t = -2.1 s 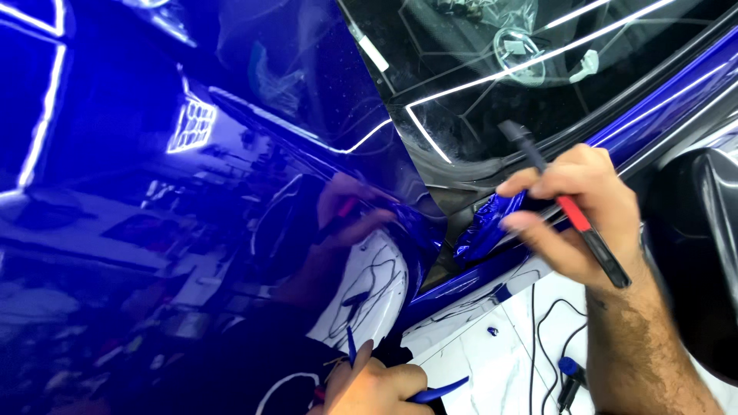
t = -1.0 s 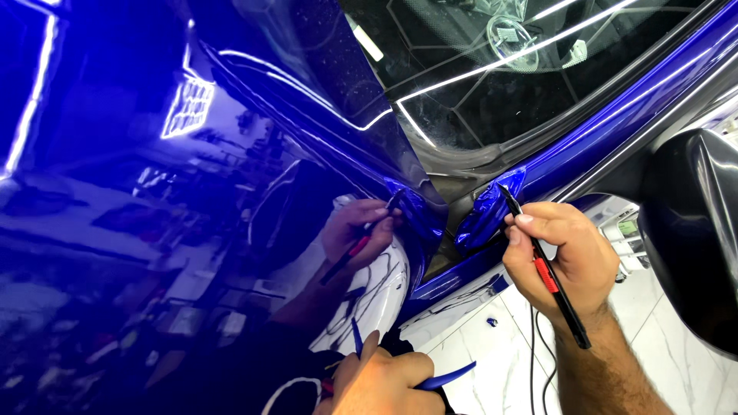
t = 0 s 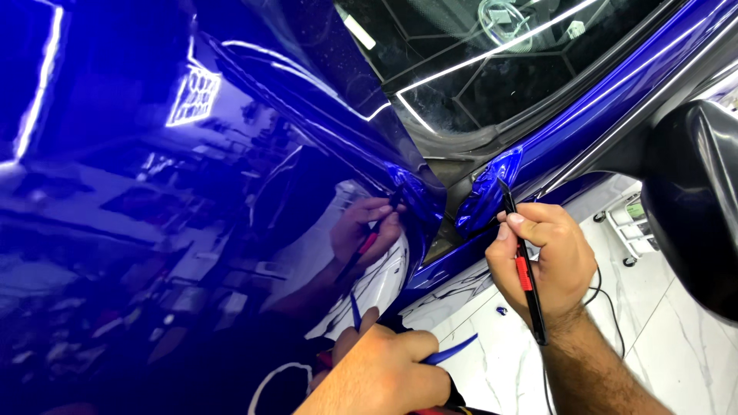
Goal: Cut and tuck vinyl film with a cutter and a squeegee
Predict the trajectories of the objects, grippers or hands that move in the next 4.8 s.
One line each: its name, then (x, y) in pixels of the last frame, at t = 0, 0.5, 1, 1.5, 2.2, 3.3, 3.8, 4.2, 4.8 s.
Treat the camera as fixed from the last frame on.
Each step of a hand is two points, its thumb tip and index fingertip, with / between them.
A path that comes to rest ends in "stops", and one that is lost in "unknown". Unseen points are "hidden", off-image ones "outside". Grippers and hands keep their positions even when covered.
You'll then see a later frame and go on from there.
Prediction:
black and red cutter knife: (522, 263) (506, 263) (511, 264) (507, 267) (500, 275) (570, 266) (561, 190) (541, 204) (526, 201)
slim blue tucking tool: (442, 355) (457, 352) (464, 345) (463, 337) (456, 337) (448, 338) (448, 363) (445, 378) (445, 383)
red and purple squeegee: (429, 410) outside outside (459, 406) (454, 405) (449, 409) outside outside outside
left hand: (446, 395)/(400, 402) outside outside/(456, 409) outside/(458, 392) outside/(447, 391) outside/(438, 395) outside outside outside
right hand: (506, 224)/(515, 226) (499, 226)/(507, 228) (502, 226)/(508, 229) (496, 229)/(497, 234) (482, 238)/(488, 243) (516, 232)/(516, 219) (518, 209)/(501, 212) (494, 227)/(486, 232) (485, 230)/(479, 232)

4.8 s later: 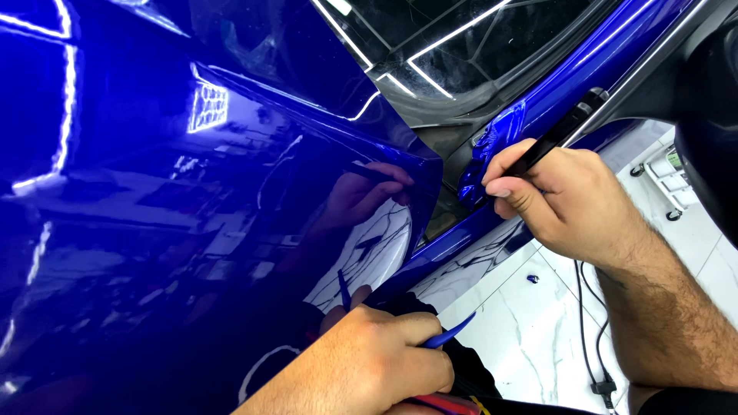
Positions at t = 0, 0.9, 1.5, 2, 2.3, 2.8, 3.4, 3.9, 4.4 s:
black and red cutter knife: (544, 146) (554, 147) (569, 148) (585, 148) (584, 150) (527, 180) (492, 150) (544, 90) (536, 12)
crumpled blue vinyl scrap: (480, 156) (480, 156) (480, 156) (480, 156) (480, 156) (480, 156) (465, 145) (454, 136) (465, 96)
left hand: (464, 393)/(418, 393) (466, 397)/(421, 390) (461, 398)/(416, 393) (456, 390)/(412, 392) (459, 395)/(411, 392) (457, 412)/(432, 386) outside/(437, 382) outside/(444, 388) outside/(440, 387)
right hand: (494, 179)/(487, 180) (492, 175)/(492, 182) (501, 174)/(501, 170) (519, 168)/(511, 167) (519, 167)/(513, 166) (490, 189)/(508, 195) (474, 173)/(468, 175) (466, 121)/(521, 96) (453, 54)/(495, 23)

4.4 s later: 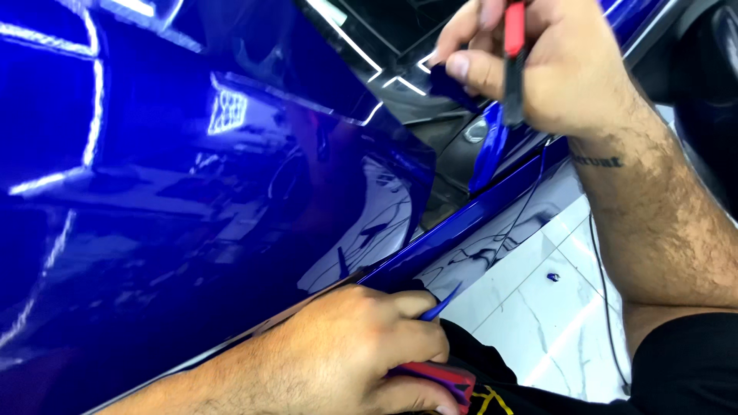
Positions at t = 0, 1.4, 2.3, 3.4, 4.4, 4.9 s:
black and red cutter knife: (514, 29) hidden (544, 95) (544, 94) (568, 168) (554, 142)
slim blue tucking tool: (435, 310) (416, 300) (427, 282) (436, 280) stops
red and purple squeegee: (438, 377) (417, 363) (429, 340) (434, 339) (430, 341) (437, 337)
left hand: (457, 411)/(435, 367) (428, 378)/(419, 356) (440, 355)/(425, 342) (435, 362)/(440, 338) (439, 361)/(436, 347) (445, 357)/(442, 344)
right hand: (445, 65)/(481, 37) (632, 393)/(589, 395) (480, 126)/(528, 124) (495, 118)/(521, 118) (534, 131)/(525, 124) (516, 123)/(518, 107)

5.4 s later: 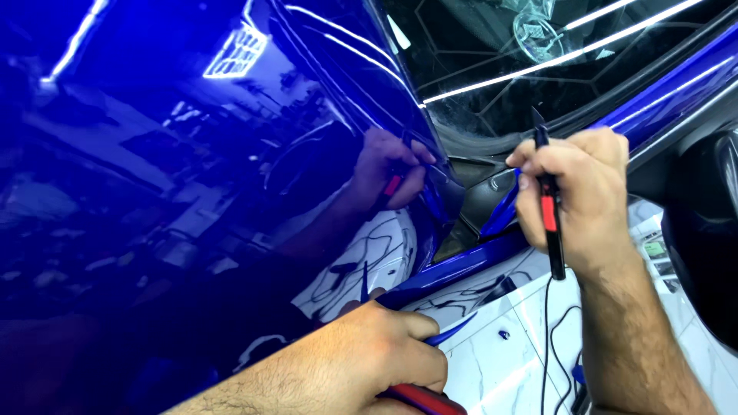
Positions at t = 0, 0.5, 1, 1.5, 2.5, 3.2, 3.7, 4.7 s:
black and red cutter knife: (548, 196) (689, 308) (628, 366) outside (633, 234) (577, 176) (574, 173) (566, 159)
slim blue tucking tool: (442, 337) (452, 344) (436, 355) (442, 353) (463, 369) stops
red and purple squeegee: (427, 400) outside outside outside outside outside outside outside
left hand: outside/(420, 402) outside outside outside/(488, 383) outside outside outside outside
right hand: (534, 172)/(528, 172) (699, 323)/(608, 273) outside (478, 405)/outside (566, 224)/(556, 212) (508, 201)/(506, 215) (499, 199)/(500, 219) (498, 177)/(504, 193)

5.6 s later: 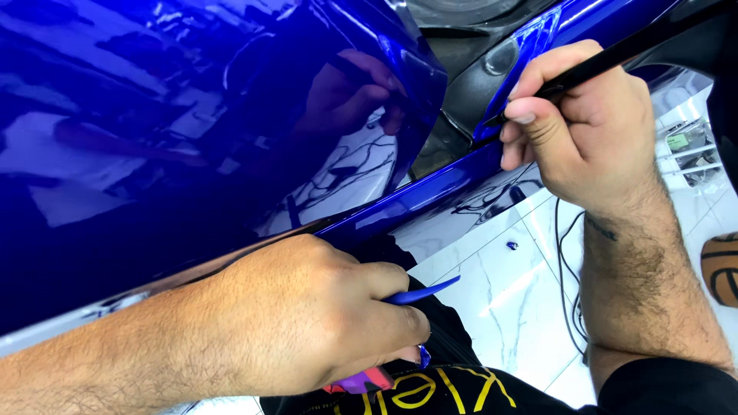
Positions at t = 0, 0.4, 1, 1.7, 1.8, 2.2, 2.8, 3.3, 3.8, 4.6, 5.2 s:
black and red cutter knife: (611, 58) (619, 57) (604, 48) (600, 31) (601, 29) (592, 6) outside (522, 39) (529, 28) (655, 176) (646, 171)
slim blue tucking tool: (413, 296) (406, 293) (411, 284) (410, 282) (411, 282) (411, 281) (409, 280) (410, 275) (409, 274) (408, 302) (408, 304)
red and purple squeegee: (361, 382) (355, 382) (352, 367) (347, 364) (348, 365) (347, 364) (347, 363) (346, 357) (343, 356) (367, 384) hidden
crumpled blue vinyl scrap: (423, 356) (419, 356) (417, 344) (415, 341) (415, 340) (416, 339) (415, 338) (414, 331) (413, 330) (422, 371) (423, 372)
left hand: (419, 355)/(414, 333) (416, 358)/(417, 335) (415, 343)/(402, 326) (415, 333)/(376, 329) (414, 333)/(376, 328) (407, 330)/(380, 328) (407, 328)/(375, 328) (414, 324)/(380, 318) (412, 323)/(378, 316) (422, 374)/(418, 352) (430, 379)/(409, 355)
right hand: (509, 90)/(517, 97) (509, 93)/(511, 107) (505, 84)/(515, 97) (528, 47)/(542, 63) (531, 41)/(545, 57) (532, 33)/(539, 45) (529, 7)/(528, 33) outside/(519, 41) outside/(535, 36) (580, 119)/(597, 109) (572, 107)/(590, 105)

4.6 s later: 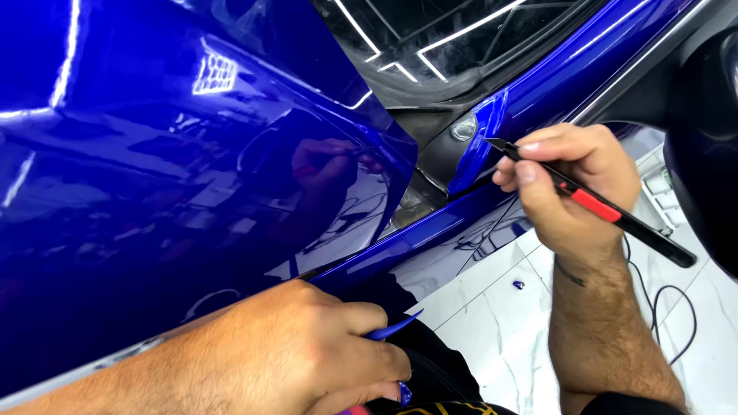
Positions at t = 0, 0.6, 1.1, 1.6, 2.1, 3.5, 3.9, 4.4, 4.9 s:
black and red cutter knife: (586, 198) (578, 195) (579, 194) (577, 184) (578, 184) (574, 182) (589, 183) (502, 165) (504, 233)
slim blue tucking tool: (386, 331) (387, 333) (388, 332) (386, 333) (385, 333) (384, 333) (385, 332) (386, 315) (394, 305)
red and purple squeegee: (355, 410) hidden hidden hidden hidden hidden hidden (355, 387) (345, 379)
crumpled blue vinyl scrap: (404, 393) (404, 393) (406, 392) (404, 393) (403, 394) (402, 393) (404, 391) (400, 371) (400, 359)
left hand: (402, 394)/(401, 377) (408, 397)/(393, 381) (412, 394)/(391, 382) (406, 395)/(391, 380) (406, 397)/(387, 383) (406, 397)/(377, 383) (406, 396)/(384, 381) (397, 373)/(392, 364) (398, 358)/(389, 355)
right hand: (519, 157)/(529, 149) (510, 149)/(522, 146) (510, 149)/(522, 147) (507, 152)/(518, 146) (511, 151)/(523, 147) (504, 152)/(515, 147) (539, 164)/(535, 138) (476, 141)/(497, 141) (468, 223)/(500, 234)

